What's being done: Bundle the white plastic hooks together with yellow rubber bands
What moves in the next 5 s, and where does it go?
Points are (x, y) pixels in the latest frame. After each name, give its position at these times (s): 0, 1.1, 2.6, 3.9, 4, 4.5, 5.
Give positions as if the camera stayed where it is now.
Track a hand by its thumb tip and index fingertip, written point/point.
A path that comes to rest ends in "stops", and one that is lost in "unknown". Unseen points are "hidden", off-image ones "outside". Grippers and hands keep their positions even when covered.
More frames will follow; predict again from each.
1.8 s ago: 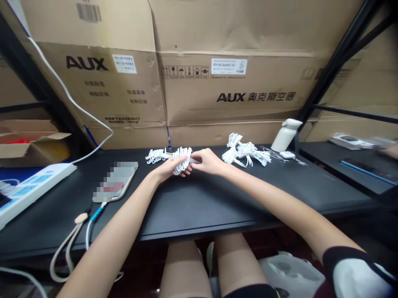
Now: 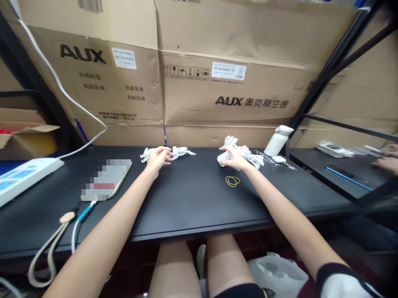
bundle of white plastic hooks: (225, 158) (218, 155) (207, 165) (210, 165) (210, 164) (211, 164) (193, 156)
left hand: (169, 152)/(171, 151) (188, 162)/(184, 148) (210, 176)/(207, 175) (210, 178)/(203, 175) (208, 173)/(202, 171) (207, 175)/(204, 172) (194, 158)/(194, 160)
right hand: (222, 162)/(219, 151) (215, 155)/(213, 144) (205, 169)/(205, 170) (212, 153)/(212, 157) (211, 153)/(212, 157) (212, 151)/(213, 156) (208, 158)/(209, 162)

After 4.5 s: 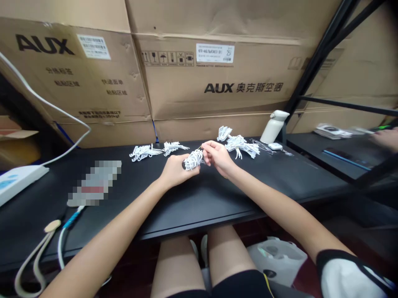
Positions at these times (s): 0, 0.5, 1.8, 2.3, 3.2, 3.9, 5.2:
bundle of white plastic hooks: (193, 160) (174, 153) (178, 157) (167, 155) (183, 165) (193, 146) (194, 146)
yellow rubber band: hidden (195, 155) (195, 166) (226, 173) hidden (225, 173) (225, 173)
left hand: (199, 170)/(196, 167) (183, 154)/(185, 156) (187, 157)/(186, 162) (175, 150)/(178, 153) (191, 156)/(195, 166) (175, 146)/(184, 152) (173, 144)/(184, 151)
right hand: (201, 145)/(204, 149) (199, 153)/(201, 156) (195, 162)/(194, 160) (227, 169)/(228, 168) (192, 168)/(193, 173) (201, 148)/(206, 151) (221, 132)/(226, 129)

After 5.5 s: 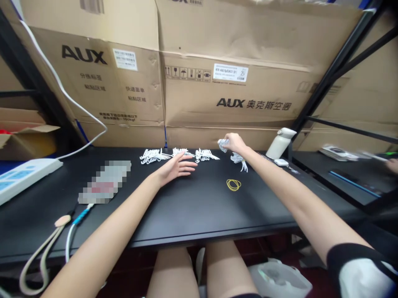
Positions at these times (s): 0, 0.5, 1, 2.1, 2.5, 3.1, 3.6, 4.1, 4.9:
bundle of white plastic hooks: (224, 145) (197, 164) (196, 166) (197, 169) (199, 175) (196, 172) (199, 173) (194, 167) (188, 166)
left hand: (185, 151)/(194, 158) (192, 171)/(199, 168) (197, 177)/(197, 174) (203, 179)/(201, 172) (203, 186)/(203, 181) (202, 184)/(196, 182) (200, 184)/(199, 182) (200, 177)/(200, 157) (195, 172)/(198, 168)
right hand: (224, 146)/(225, 142) (196, 167)/(197, 160) (200, 170)/(199, 170) (199, 170)/(200, 176) (205, 167)/(206, 172) (205, 160)/(207, 165) (206, 159)/(209, 165) (203, 164)/(206, 169) (203, 167)/(199, 166)

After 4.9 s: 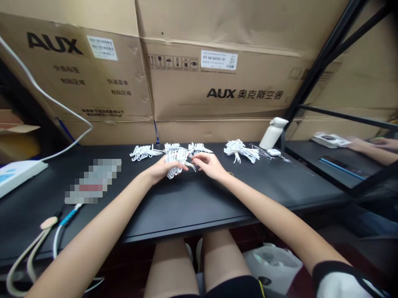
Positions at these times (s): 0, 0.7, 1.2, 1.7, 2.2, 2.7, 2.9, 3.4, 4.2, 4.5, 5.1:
bundle of white plastic hooks: (177, 161) (178, 163) (173, 157) (176, 162) (175, 160) (171, 154) (158, 149) (161, 149) (170, 157) (169, 159) (156, 166)
yellow rubber band: hidden hidden (190, 164) (193, 170) (193, 169) (192, 160) (207, 162) (223, 174) stops
left hand: (185, 167)/(189, 162) (184, 169)/(188, 165) (180, 162)/(189, 153) (183, 167)/(189, 161) (183, 165)/(189, 157) (178, 157)/(183, 148) (165, 145)/(167, 139) (168, 148)/(168, 145) (179, 159)/(183, 152) (180, 161)/(182, 161) (169, 150)/(170, 166)
right hand: (194, 161)/(190, 161) (189, 170)/(191, 170) (191, 168)/(188, 165) (192, 169)/(186, 164) (192, 167)/(192, 168) (195, 165)/(197, 166) (207, 161)/(208, 163) (223, 172)/(225, 173) (200, 162)/(197, 155) (177, 168)/(178, 169) (162, 167)/(166, 171)

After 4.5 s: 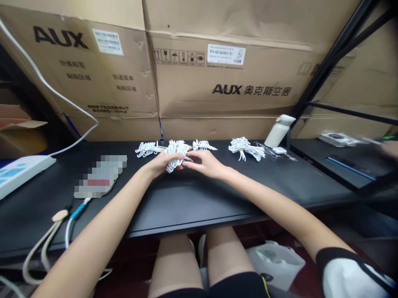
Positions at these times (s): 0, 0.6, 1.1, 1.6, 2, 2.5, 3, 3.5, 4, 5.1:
bundle of white plastic hooks: (177, 155) (163, 162) (154, 165) (142, 163) stops
bundle of white plastic hooks: (239, 146) (239, 146) (239, 146) (239, 146) (237, 146) (228, 146) (203, 162) (200, 158) stops
left hand: (186, 157)/(187, 157) (174, 147)/(175, 163) (157, 141)/(155, 142) (159, 147)/(158, 146) (168, 149)/(167, 150) (172, 150)/(172, 151) (201, 168)/(205, 165) (198, 166)/(198, 163) (196, 157)/(196, 163) (205, 167)/(199, 166)
right hand: (183, 164)/(184, 166) (167, 163)/(171, 167) (163, 163)/(167, 167) (171, 165)/(171, 162) (229, 143)/(234, 137) (225, 146)/(225, 139) (201, 168)/(198, 150) (202, 157)/(201, 156) (201, 166)/(200, 150) (200, 161)/(201, 162)

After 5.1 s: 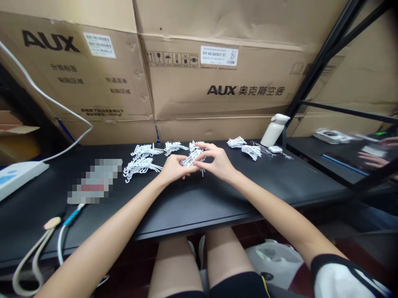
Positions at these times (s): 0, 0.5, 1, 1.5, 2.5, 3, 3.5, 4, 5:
bundle of white plastic hooks: (193, 159) (194, 157) (194, 158) (194, 165) (193, 169) (192, 169) (192, 170) (192, 170) (192, 164)
left hand: (201, 168)/(196, 168) (202, 168)/(199, 164) (203, 169)/(199, 162) (199, 172)/(199, 166) (194, 178)/(195, 174) (193, 177)/(194, 176) (200, 172)/(195, 179) (201, 172)/(194, 177) (200, 170)/(194, 170)
right hand: (195, 163)/(197, 164) (197, 156)/(197, 158) (198, 158)/(199, 159) (198, 158)/(198, 160) (200, 153)/(203, 152) (198, 157)/(202, 156) (200, 155)/(201, 154) (201, 156)/(201, 156) (205, 155)/(205, 154)

